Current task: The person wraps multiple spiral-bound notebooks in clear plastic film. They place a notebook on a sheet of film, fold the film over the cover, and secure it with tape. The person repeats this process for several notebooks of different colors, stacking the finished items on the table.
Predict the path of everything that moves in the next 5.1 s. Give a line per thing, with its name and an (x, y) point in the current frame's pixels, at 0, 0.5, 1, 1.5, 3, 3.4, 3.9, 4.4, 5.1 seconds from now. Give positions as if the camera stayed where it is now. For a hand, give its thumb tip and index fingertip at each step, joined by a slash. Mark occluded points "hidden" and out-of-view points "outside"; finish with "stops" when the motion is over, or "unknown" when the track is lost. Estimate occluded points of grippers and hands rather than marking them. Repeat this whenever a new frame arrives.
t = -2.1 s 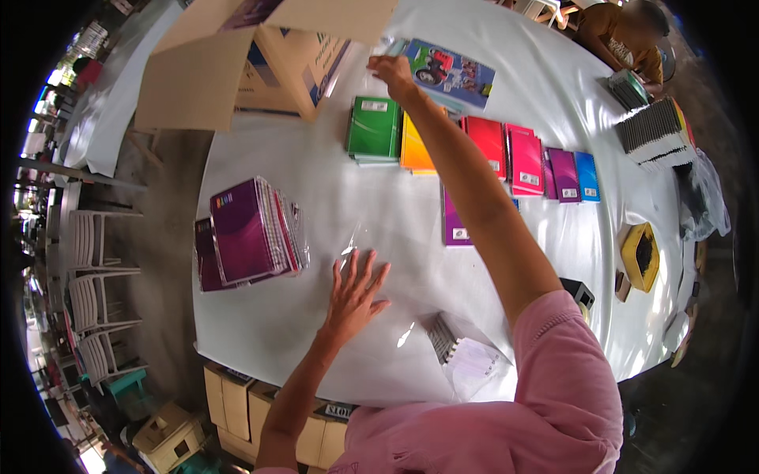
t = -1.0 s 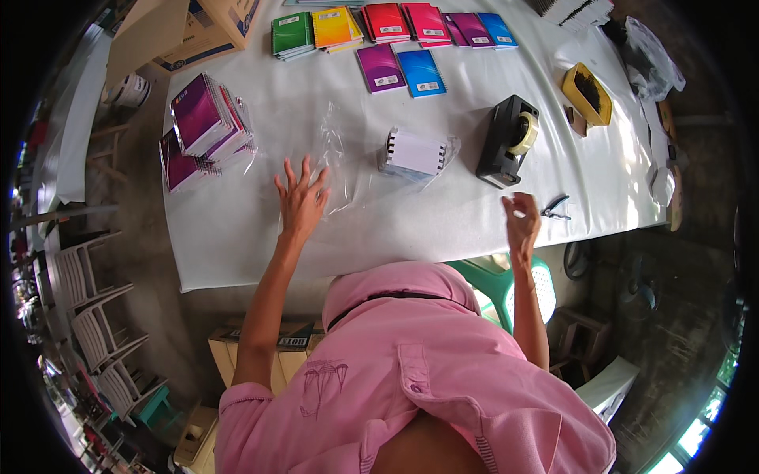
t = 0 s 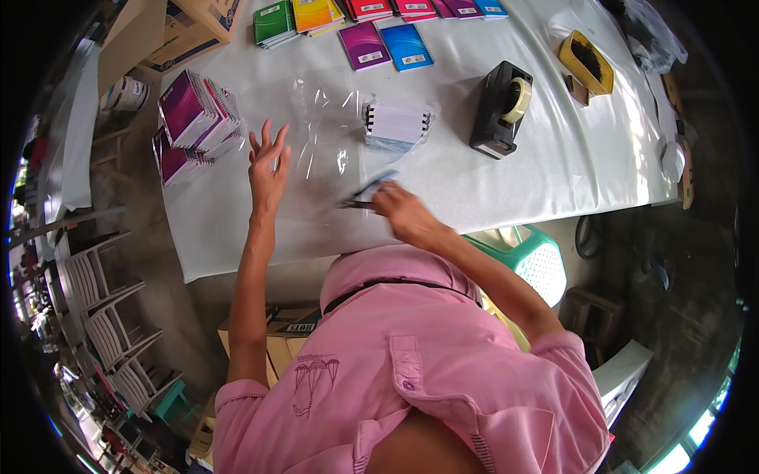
plastic-wrapped notebook bundle: (395, 126) (395, 126) (402, 113) (401, 111) (402, 125) (407, 128) (408, 132) (281, 109) (168, 140)
blue-handled pliers: (363, 196) (337, 172) (337, 172) (337, 172) (337, 172) (337, 172) (337, 172) (337, 172) (329, 169)
left hand: (290, 149)/(287, 127) (367, 150)/(379, 119) (384, 138)/(396, 118) (393, 117)/(405, 86) (369, 135)/(405, 115) (376, 138)/(408, 118) (406, 133)/(423, 113) (145, 134)/(154, 116) (149, 145)/(157, 136)
right hand: (382, 212)/(378, 202) (435, 160)/(443, 135) (404, 143)/(412, 128) (412, 116)/(424, 103) (499, 167)/(503, 174) (399, 139)/(392, 153) (414, 156)/(406, 167) (293, 95)/(309, 85) (342, 159)/(328, 152)

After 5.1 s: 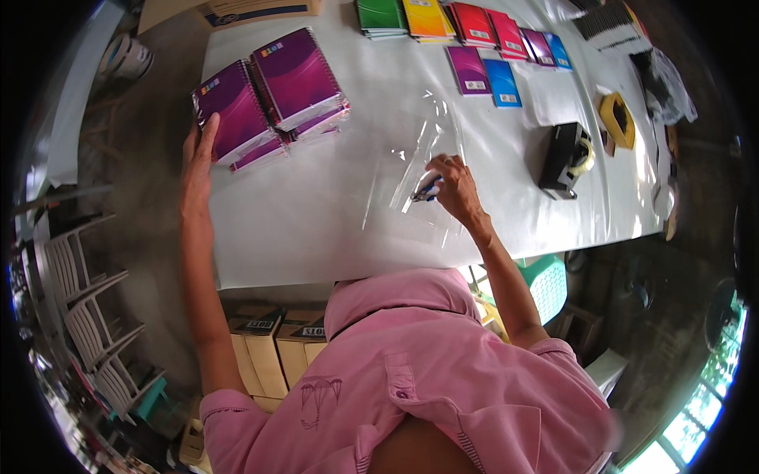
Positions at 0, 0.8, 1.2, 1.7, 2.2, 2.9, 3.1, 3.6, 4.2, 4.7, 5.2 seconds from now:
blue-handled pliers: (427, 188) (548, 227) stops
clear plastic film sheet: (421, 160) (453, 166) (482, 170) (496, 177) (489, 180) (471, 162) (471, 175) (492, 179) (494, 195) (487, 188) (492, 186)
purple spiral notebook: (537, 46) (537, 46) (537, 46) (537, 46) (537, 46) (538, 56) (557, 65) hidden hidden hidden hidden
left hand: (211, 116)/(213, 106) (472, 199)/(485, 170) (508, 196)/(523, 173) (509, 202)/(528, 173) (481, 170)/(487, 135) (470, 156)/(487, 135) (484, 172)/(503, 159) (494, 208)/(524, 178) (507, 210)/(529, 171) (507, 209)/(527, 162) (509, 202)/(527, 159)
right hand: (440, 181)/(430, 172) (552, 222)/(559, 215) (540, 186)/(564, 185) (540, 186)/(563, 187) (553, 122)/(559, 115) (534, 65)/(547, 60) (579, 79)/(589, 72) (536, 188)/(562, 192) (552, 186)/(568, 192) (540, 192)/(559, 196) (534, 192)/(556, 195)

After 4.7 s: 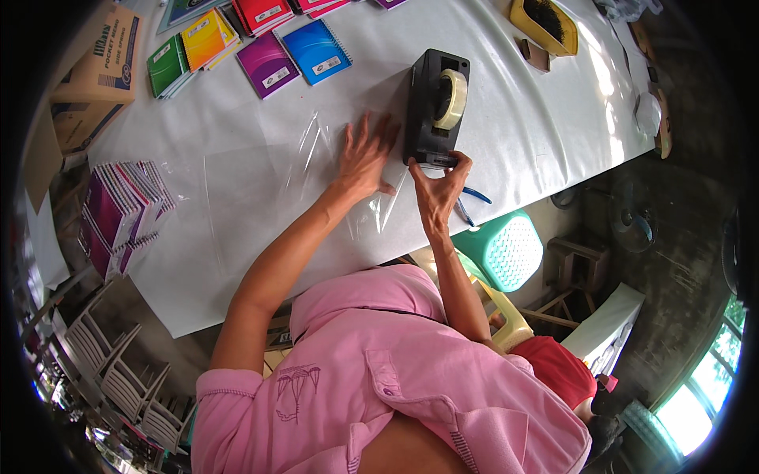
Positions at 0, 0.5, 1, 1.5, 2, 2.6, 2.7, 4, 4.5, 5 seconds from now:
black tape dispenser: (436, 108) (435, 109) (422, 102) stops
purple spiral notebook: hidden hidden hidden outside (303, 54) (280, 53) (277, 52) hidden hidden hidden
pink spiral notebook: outside outside outside outside outside (258, 66) (252, 67) hidden hidden hidden
red spiral notebook: (262, 12) (262, 12) (262, 12) (262, 12) (262, 12) (262, 12) (262, 12) (221, 123) (218, 123) hidden
yellow spiral notebook: (205, 39) (205, 39) (205, 39) (205, 39) (205, 39) (205, 39) (205, 39) (210, 116) (204, 129) (212, 108)
green spiral notebook: (167, 65) (167, 65) (167, 65) (167, 65) (167, 65) (167, 65) (167, 65) (167, 65) (155, 79) (190, 124)
left hand: (389, 190)/(395, 125) (389, 181)/(394, 121) (298, 170)/(289, 137) (282, 134)/(263, 97) (290, 28)/(310, 22) (225, 54)/(245, 44) (226, 57)/(240, 47) (163, 130)/(191, 103) (161, 139)/(190, 117) (169, 135)/(183, 119)
right hand: (413, 161)/(452, 154) (405, 163)/(446, 154) (382, 209)/(373, 191) (393, 1)/outside (281, 3)/outside (256, 36)/(272, 26) (270, 19)/(296, 0) (162, 98)/(163, 93) (175, 87)/(160, 85) (184, 47)/(192, 32)

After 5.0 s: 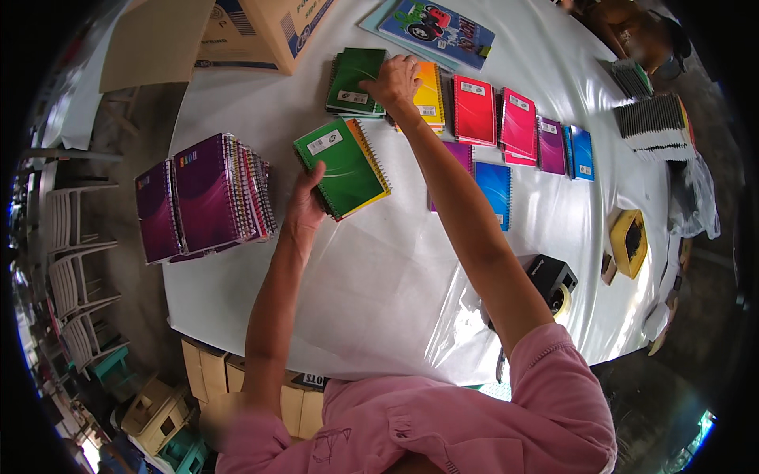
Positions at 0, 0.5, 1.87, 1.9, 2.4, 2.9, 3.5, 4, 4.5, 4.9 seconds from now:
green spiral notebook: (342, 167) hidden (447, 192) (448, 191) hidden hidden hidden hidden hidden hidden
green spiral notebook: (357, 82) (356, 78) (407, 151) (407, 150) hidden hidden hidden hidden hidden hidden
yellow spiral notebook: (427, 95) (427, 95) (429, 181) (429, 178) (438, 197) (452, 165) hidden hidden hidden hidden
red spiral notebook: (474, 110) (474, 110) (471, 103) (471, 103) (472, 157) (457, 181) (463, 193) (454, 208) (451, 297) hidden
pink spiral notebook: (519, 122) (519, 122) (519, 122) (519, 122) (519, 122) (519, 110) (490, 154) (481, 168) (512, 244) hidden
blue spiral notebook: (581, 153) (581, 153) (581, 153) (581, 153) (581, 153) (581, 153) (581, 154) (579, 153) (490, 292) (421, 346)
right hand: (375, 70)/(393, 63) (357, 88)/(389, 70) (471, 103)/(494, 105) (472, 103)/(494, 104) (466, 126)/(461, 115) (513, 112)/(533, 115) (572, 147)/(594, 153) (577, 153)/(594, 155) (498, 288)/(495, 225) (417, 342)/(461, 291)

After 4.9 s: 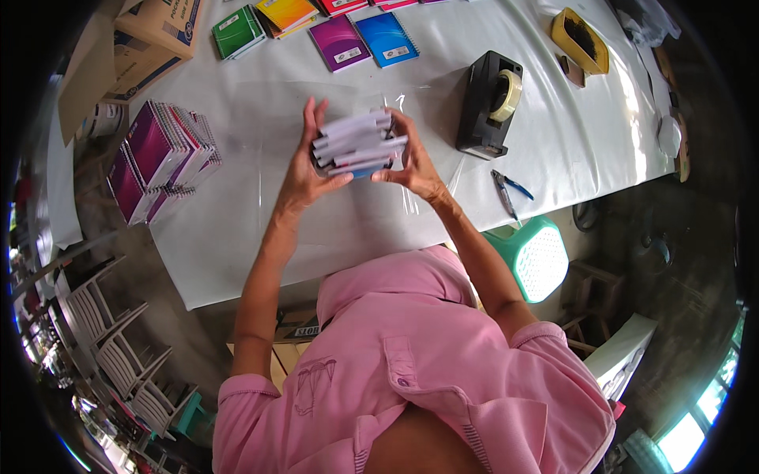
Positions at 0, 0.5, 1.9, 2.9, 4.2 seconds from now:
blue spiral notebook: (361, 169) (361, 179) (361, 181) (393, 132) (397, 135)
left hand: (359, 172)/(312, 94) (364, 189)/(333, 114) (350, 179)/(333, 137) (364, 191)/(371, 170) (435, 169)/(444, 151)
right hand: (368, 179)/(385, 111) (423, 188)/(437, 157) (360, 193)/(374, 137) (400, 139)/(404, 138) (494, 137)/(526, 127)

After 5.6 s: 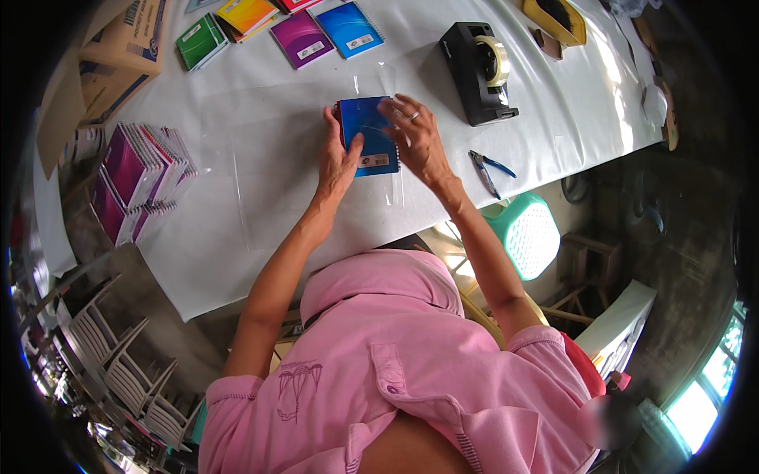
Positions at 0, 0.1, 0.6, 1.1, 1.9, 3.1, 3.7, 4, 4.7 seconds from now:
clear plastic film sheet: (370, 142) (369, 141) (364, 145) (345, 139) (360, 136) (367, 156) (353, 148) (349, 148) (364, 155)
left hand: (361, 129)/(328, 107) (357, 126)/(326, 107) (351, 131)/(323, 109) (304, 168)/(287, 136) (315, 118)/(335, 94) (358, 123)/(381, 119) (359, 109)/(418, 85) (351, 112)/(415, 80) (358, 114)/(414, 67)
right hand: (391, 131)/(383, 110) (381, 148)/(369, 127) (383, 162)/(363, 145) (388, 157)/(365, 148) (354, 159)/(356, 160) (385, 166)/(370, 156) (514, 103)/(517, 105) (516, 107)/(505, 102) (368, 134)/(374, 126)

